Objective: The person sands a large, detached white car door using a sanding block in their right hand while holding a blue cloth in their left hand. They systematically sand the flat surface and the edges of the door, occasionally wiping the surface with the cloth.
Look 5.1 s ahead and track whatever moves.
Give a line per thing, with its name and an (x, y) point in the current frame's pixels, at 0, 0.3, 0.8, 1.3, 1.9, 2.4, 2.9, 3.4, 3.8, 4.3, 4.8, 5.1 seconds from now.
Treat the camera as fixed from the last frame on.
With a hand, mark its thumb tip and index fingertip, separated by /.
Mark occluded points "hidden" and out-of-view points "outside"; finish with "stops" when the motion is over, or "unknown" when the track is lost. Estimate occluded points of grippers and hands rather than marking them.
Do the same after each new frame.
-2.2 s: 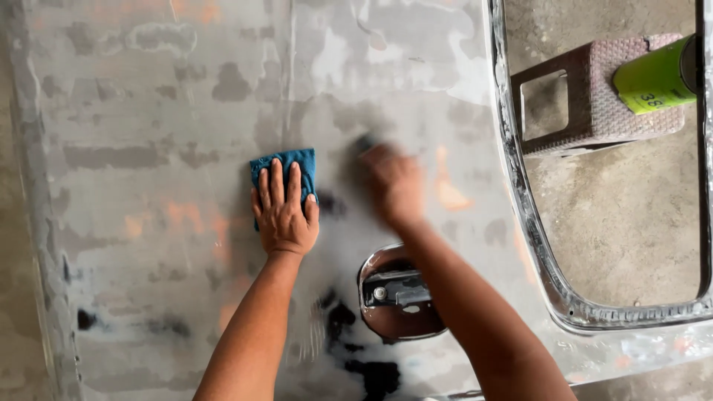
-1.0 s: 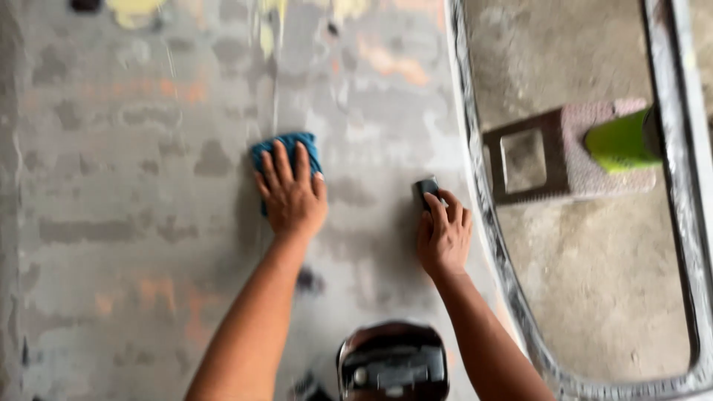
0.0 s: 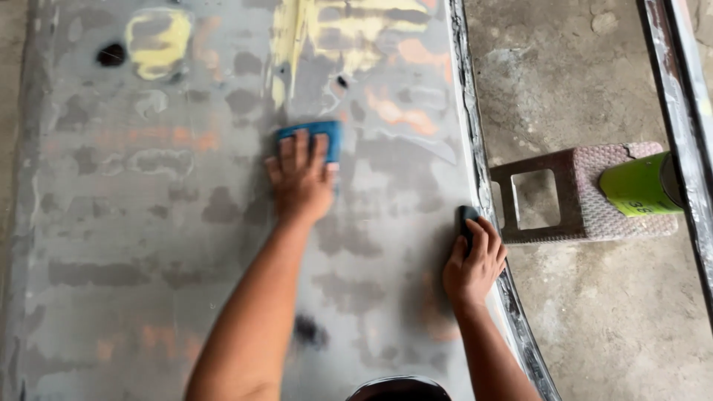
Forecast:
blue cloth: (309, 150) (255, 216) (456, 182) (272, 222) stops
dark sanding block: (468, 223) (421, 163) (478, 231) (447, 169) (368, 150) (385, 143) (414, 154) (452, 166) (410, 184) (377, 202) (366, 212) (364, 206)
left hand: (333, 167)/(320, 137) (285, 225)/(265, 199) (476, 209)/(481, 179) (297, 236)/(277, 208) stops
right hand: (460, 239)/(469, 222) (417, 184)/(420, 165) (463, 244)/(472, 230) (438, 190)/(442, 171) (370, 172)/(363, 157) (384, 166)/(379, 149) (413, 173)/(411, 157) (452, 185)/(454, 170) (419, 202)/(411, 188) (390, 227)/(380, 210) (383, 228)/(372, 216) (370, 232)/(364, 217)

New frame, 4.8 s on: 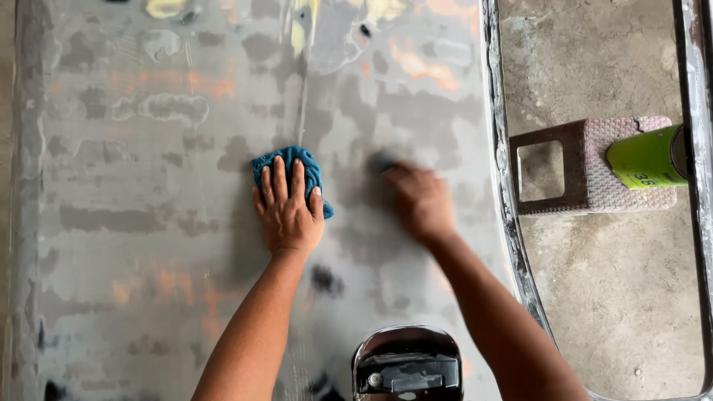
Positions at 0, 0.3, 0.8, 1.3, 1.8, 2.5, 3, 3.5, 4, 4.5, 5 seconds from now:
blue cloth: (290, 178) (292, 176) (291, 176) (290, 177) (290, 176) (348, 210) (321, 267) outside outside outside outside
dark sanding block: (385, 166) (383, 160) (393, 162) (412, 154) (425, 149) (463, 295) (567, 392) outside outside outside outside
left hand: (316, 189)/(296, 158) (317, 188)/(298, 157) (317, 187)/(296, 158) (316, 190)/(296, 161) (315, 189)/(296, 159) (377, 231)/(367, 197) (342, 286)/(332, 252) outside/(268, 395) outside outside outside
right hand: (402, 183)/(391, 170) (387, 188)/(383, 171) (399, 192)/(398, 171) (416, 174)/(412, 165) (423, 172)/(420, 155) (465, 319)/(465, 300) outside/(560, 389) outside outside outside outside

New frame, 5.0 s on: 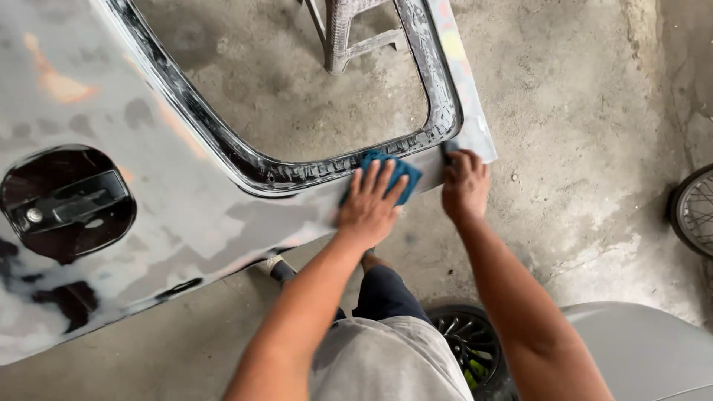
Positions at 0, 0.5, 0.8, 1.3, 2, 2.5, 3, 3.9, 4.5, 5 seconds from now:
blue cloth: (384, 182) (235, 213) (230, 214) (229, 216) (385, 177) (410, 167) (233, 229) (234, 218) (240, 222) (382, 189)
dark sanding block: (450, 154) (304, 207) (401, 172) (289, 228) (451, 150) (492, 128) (334, 202) (298, 193) (314, 183) (405, 155)
left hand: (399, 208)/(404, 175) (267, 220)/(249, 193) (258, 220)/(236, 192) (260, 223)/(237, 197) (414, 187)/(395, 162) (426, 189)/(418, 157) (261, 223)/(230, 212) (266, 221)/(234, 199) (269, 215)/(231, 202) (408, 178)/(376, 182)
right hand: (449, 169)/(453, 156) (324, 229)/(308, 212) (410, 185)/(401, 173) (319, 244)/(298, 231) (461, 168)/(454, 157) (491, 145)/(490, 129) (356, 219)/(341, 210) (326, 202)/(312, 193) (334, 191)/(317, 184) (423, 161)/(404, 157)

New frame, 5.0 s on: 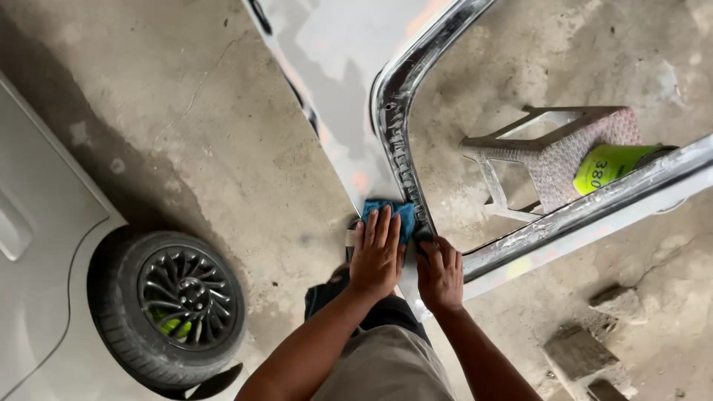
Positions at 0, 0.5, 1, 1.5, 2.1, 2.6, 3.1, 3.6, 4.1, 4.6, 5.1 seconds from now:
blue cloth: (387, 222) (360, 152) (387, 200) (363, 148) (362, 151) (372, 171) (372, 173) (371, 173) (370, 172) (371, 173) (428, 285)
dark sanding block: (423, 241) (410, 180) (428, 209) (411, 158) (411, 160) (411, 152) (414, 172) (420, 188) (437, 233) (437, 236) (440, 239)
left hand: (401, 246)/(393, 215) (386, 170)/(365, 136) (413, 212)/(392, 186) (390, 160)/(367, 133) (388, 162)/(366, 136) (397, 182)/(374, 157) (397, 184)/(374, 158) (397, 182)/(374, 157) (396, 183)/(374, 157) (396, 184)/(374, 157) (448, 299)/(436, 276)
right hand: (419, 258)/(422, 241) (409, 196)/(409, 180) (434, 223)/(431, 212) (415, 179)/(413, 166) (414, 177)/(414, 160) (410, 160)/(410, 142) (416, 183)/(414, 168) (423, 200)/(423, 183) (437, 241)/(435, 224) (436, 243)/(433, 225) (441, 247)/(439, 229)

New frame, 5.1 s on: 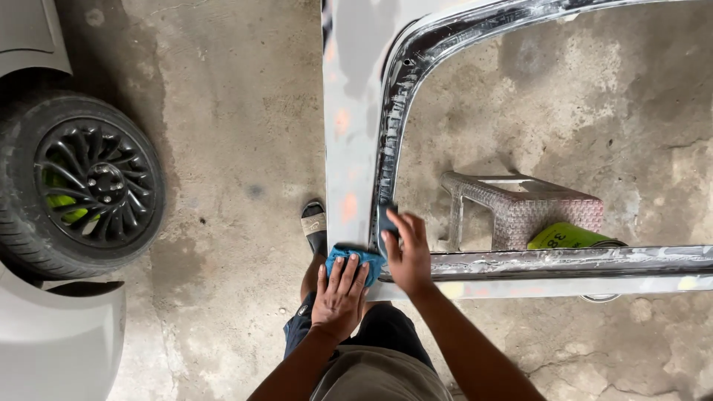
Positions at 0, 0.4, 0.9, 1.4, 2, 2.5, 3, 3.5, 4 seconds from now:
blue cloth: (353, 268) (357, 141) (353, 114) (359, 41) (358, 31) (360, 39) (359, 145) (352, 183) (352, 183)
dark sanding block: (388, 221) (401, 164) (402, 126) (399, 120) (406, 79) (406, 79) (397, 142) (389, 166) (389, 166)
left hand: (366, 292)/(365, 264) (375, 169)/(369, 134) (376, 138)/(365, 101) (381, 70)/(374, 22) (380, 65)/(373, 15) (381, 68)/(376, 22) (378, 169)/(372, 133) (373, 243)/(371, 199) (379, 280)/(367, 234)
right hand: (385, 232)/(391, 212) (396, 176)/(403, 157) (400, 138)/(409, 116) (396, 121)/(406, 103) (402, 88)/(411, 67) (401, 89)/(411, 70) (394, 152)/(400, 130) (382, 239)/(387, 207) (388, 275)/(398, 238)

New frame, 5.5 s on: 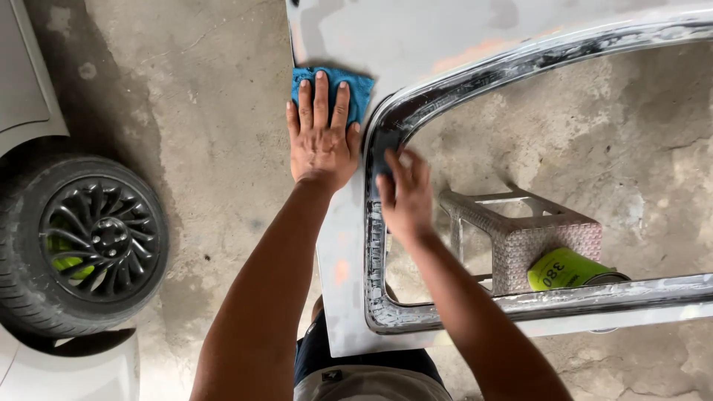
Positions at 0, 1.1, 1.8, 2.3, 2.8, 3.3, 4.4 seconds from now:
blue cloth: (330, 101) (333, 80) stops
dark sanding block: (387, 154) (391, 146) (400, 140) (385, 155) (399, 139) (382, 168) (419, 125)
left hand: (353, 125)/(343, 82) (357, 104)/(350, 56) stops
right hand: (378, 176)/(389, 153) (377, 176)/(392, 132) (393, 170)/(398, 128) (381, 178)/(389, 138) (386, 171)/(393, 127) (375, 183)/(383, 144) (403, 149)/(417, 109)

